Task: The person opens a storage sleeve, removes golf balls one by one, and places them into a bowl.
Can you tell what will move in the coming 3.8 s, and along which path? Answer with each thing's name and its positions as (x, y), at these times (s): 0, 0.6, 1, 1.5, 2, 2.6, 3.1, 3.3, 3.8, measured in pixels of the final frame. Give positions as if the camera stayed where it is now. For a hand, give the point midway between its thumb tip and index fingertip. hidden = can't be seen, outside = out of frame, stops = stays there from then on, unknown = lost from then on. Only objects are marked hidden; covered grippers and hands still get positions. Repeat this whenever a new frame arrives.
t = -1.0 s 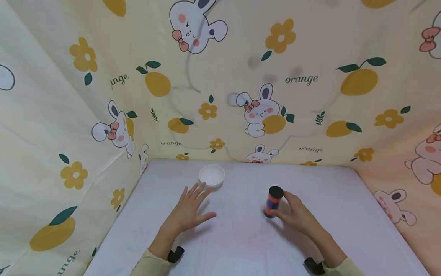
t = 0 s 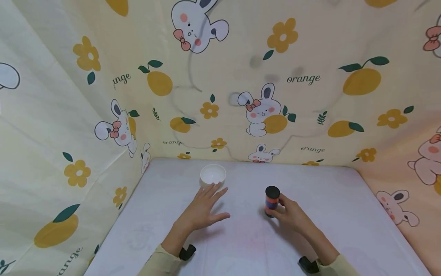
clear plastic sleeve: (271, 203) (264, 204) (263, 205) (259, 208) stops
black sleeve cap: (272, 192) (257, 197) (250, 198) (244, 202) (242, 203) (239, 204) (239, 205) (238, 205) (241, 200)
orange golf ball: (271, 199) (262, 203) (256, 202) (251, 205) (249, 206) (247, 206) (248, 206) (247, 207) (250, 203)
blue golf ball: (271, 205) (266, 207) (264, 206) (259, 209) (258, 210) (256, 209) (257, 209) (256, 209) (259, 206)
left hand: (232, 201) (238, 204) (242, 204) (248, 203) (249, 204) (246, 204) (247, 205) (246, 206) (248, 201)
right hand: (272, 205) (267, 207) (265, 209) (262, 211) (261, 212) (259, 212) (259, 211) stops

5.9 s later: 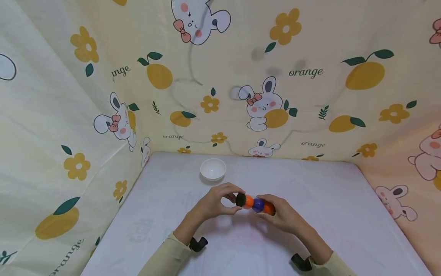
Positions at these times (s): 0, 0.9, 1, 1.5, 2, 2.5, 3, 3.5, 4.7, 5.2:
clear plastic sleeve: (258, 205) (259, 206) (259, 206) (260, 206) (262, 209) (264, 208) (264, 206) (266, 205) (266, 201) (263, 198)
black sleeve cap: (240, 199) (241, 201) (241, 201) (241, 200) (235, 197) (229, 197) (226, 198) (223, 207) (220, 213) (220, 213)
orange golf ball: (248, 202) (250, 203) (249, 203) (250, 203) (251, 205) (254, 204) (254, 202) (255, 201) (256, 197) (251, 195)
blue golf ball: (258, 205) (259, 206) (259, 206) (260, 206) (263, 209) (265, 208) (265, 206) (266, 205) (267, 201) (264, 198)
left hand: (246, 202) (246, 203) (246, 203) (247, 202) (240, 198) (234, 198) (230, 199) (227, 208) (224, 203) (240, 193)
right hand: (260, 207) (261, 209) (261, 209) (261, 208) (264, 211) (266, 210) (267, 209) (268, 208) (268, 203) (265, 199)

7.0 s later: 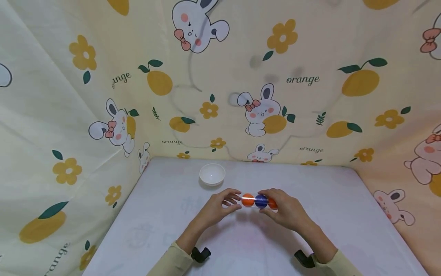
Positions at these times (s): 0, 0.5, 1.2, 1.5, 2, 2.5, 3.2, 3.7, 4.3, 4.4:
orange golf ball: (247, 200) (246, 202) (240, 200) (239, 199) (234, 198) (224, 190) (216, 184) (213, 181) (213, 179) (216, 176)
left hand: (245, 199) (245, 201) (245, 200) (243, 198) (239, 196) (228, 190) (220, 183) (217, 180) stops

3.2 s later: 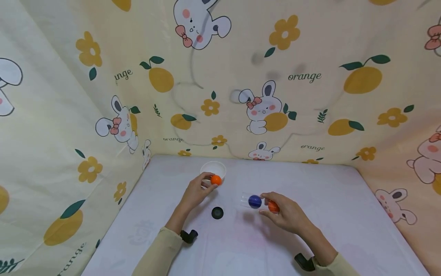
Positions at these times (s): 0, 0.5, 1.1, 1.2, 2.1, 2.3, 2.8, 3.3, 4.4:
left hand: (221, 181) (218, 178) (217, 176) (217, 176) (225, 186) (230, 188) (238, 193) (242, 198) (245, 202)

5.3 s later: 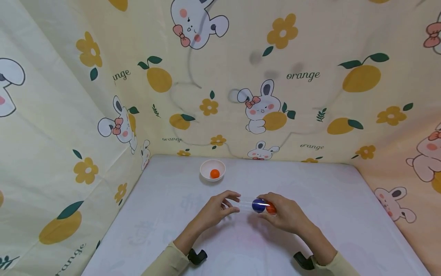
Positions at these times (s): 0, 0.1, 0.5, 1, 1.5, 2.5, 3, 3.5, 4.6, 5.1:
blue golf ball: (258, 205) (258, 205) (249, 203) (240, 201) (238, 201) (232, 196) (224, 189) (217, 183) (209, 173) (212, 174)
orange golf ball: (270, 207) (270, 207) (264, 205) (254, 203) stops
left hand: (244, 203) (244, 203) (244, 202) (243, 202) (242, 202) (236, 196) (229, 189) (222, 183) (213, 174) (213, 172)

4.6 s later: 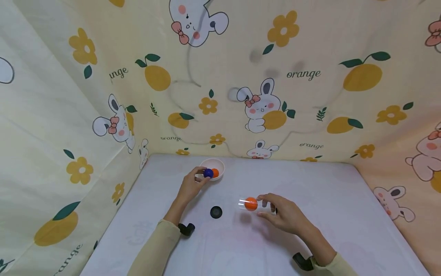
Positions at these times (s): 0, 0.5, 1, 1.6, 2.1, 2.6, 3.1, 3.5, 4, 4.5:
orange golf ball: (251, 204) (252, 204) (252, 205) (251, 205) (250, 204) (250, 204) (250, 204) (250, 204) (247, 204) (238, 204)
left hand: (212, 173) (212, 172) (217, 179) (227, 189) (237, 196) (243, 201) stops

